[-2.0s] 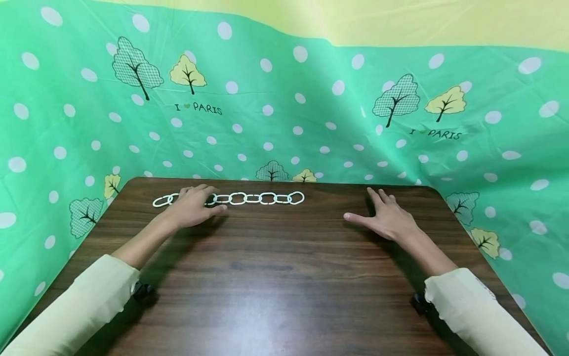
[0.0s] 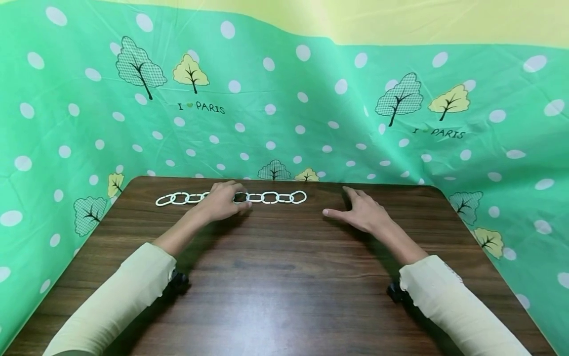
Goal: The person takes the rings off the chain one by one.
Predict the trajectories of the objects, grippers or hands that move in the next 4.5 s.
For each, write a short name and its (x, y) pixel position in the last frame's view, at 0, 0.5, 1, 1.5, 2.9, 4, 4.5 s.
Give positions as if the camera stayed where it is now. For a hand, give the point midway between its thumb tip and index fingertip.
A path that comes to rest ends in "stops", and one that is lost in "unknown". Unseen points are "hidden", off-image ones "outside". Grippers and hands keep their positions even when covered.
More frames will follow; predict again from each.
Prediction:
left hand: (256, 198) (262, 197) (265, 197) (272, 197) (281, 197) (297, 194) (301, 195)
right hand: (344, 197) (338, 199) (334, 200) (330, 198) (322, 199) (316, 204) (313, 204)

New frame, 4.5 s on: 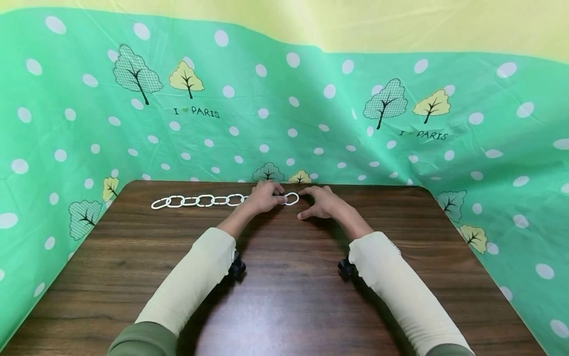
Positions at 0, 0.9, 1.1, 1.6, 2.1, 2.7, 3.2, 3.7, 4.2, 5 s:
white plastic ring: (280, 199) (279, 203) (280, 204) (279, 206) (279, 207) (275, 210) (276, 208) (277, 205) (277, 198) (278, 194)
left hand: (294, 197) (294, 200) (293, 200) (294, 201) (294, 201) (290, 205) (288, 208) (287, 203) (286, 196) (286, 192)
right hand: (307, 205) (304, 207) (304, 207) (299, 203) (300, 203) (303, 202) (306, 200) (307, 201) (302, 200) (295, 203)

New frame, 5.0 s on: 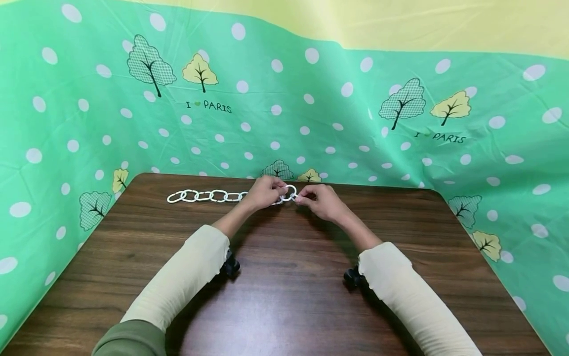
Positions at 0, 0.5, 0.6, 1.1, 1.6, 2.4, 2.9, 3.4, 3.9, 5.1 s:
white plastic ring: (299, 199) (298, 199) (299, 199) (306, 202) (316, 203) (333, 204) (345, 202) (354, 202) (361, 199) (373, 194)
right hand: (305, 202) (305, 204) (306, 204) (314, 207) (326, 203) (348, 202) (359, 200) (371, 202) (379, 202) (385, 204)

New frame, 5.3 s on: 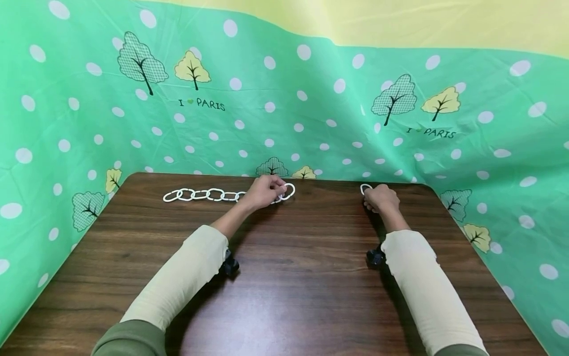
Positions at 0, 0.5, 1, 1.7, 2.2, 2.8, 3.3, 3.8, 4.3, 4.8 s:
right hand: (378, 199) (376, 196) (374, 195) (360, 195) (342, 197) (324, 200) (310, 197) (304, 195) stops

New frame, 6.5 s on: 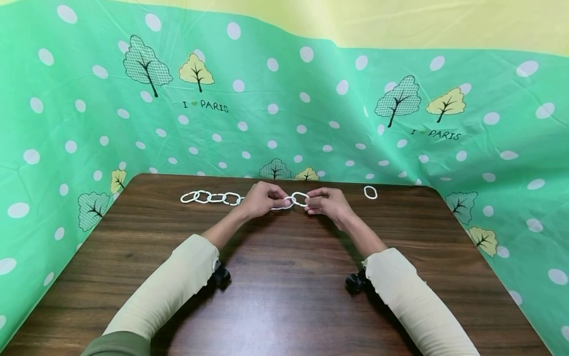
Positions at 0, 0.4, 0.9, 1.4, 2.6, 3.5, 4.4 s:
white plastic ring: (300, 199) (300, 199) (298, 200) (297, 202) (299, 202) (304, 204) (313, 206)
right hand: (315, 199) (313, 201) (312, 201) (310, 205) (312, 206) (317, 207) (327, 209)

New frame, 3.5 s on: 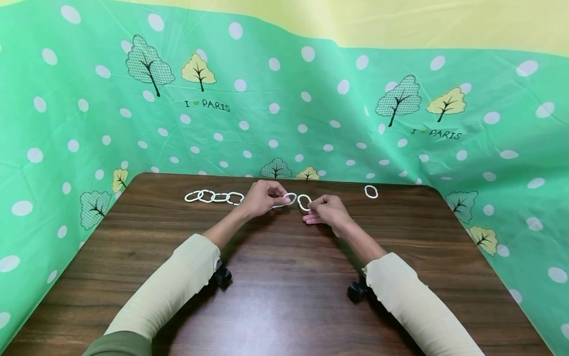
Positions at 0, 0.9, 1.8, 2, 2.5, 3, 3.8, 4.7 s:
white plastic ring: (305, 203) (314, 205) (325, 201) (327, 200) (333, 198) (339, 196) (346, 194) (352, 192)
right hand: (318, 206) (328, 208) (340, 204) (342, 203) (346, 201) (352, 199) (358, 199) (364, 197)

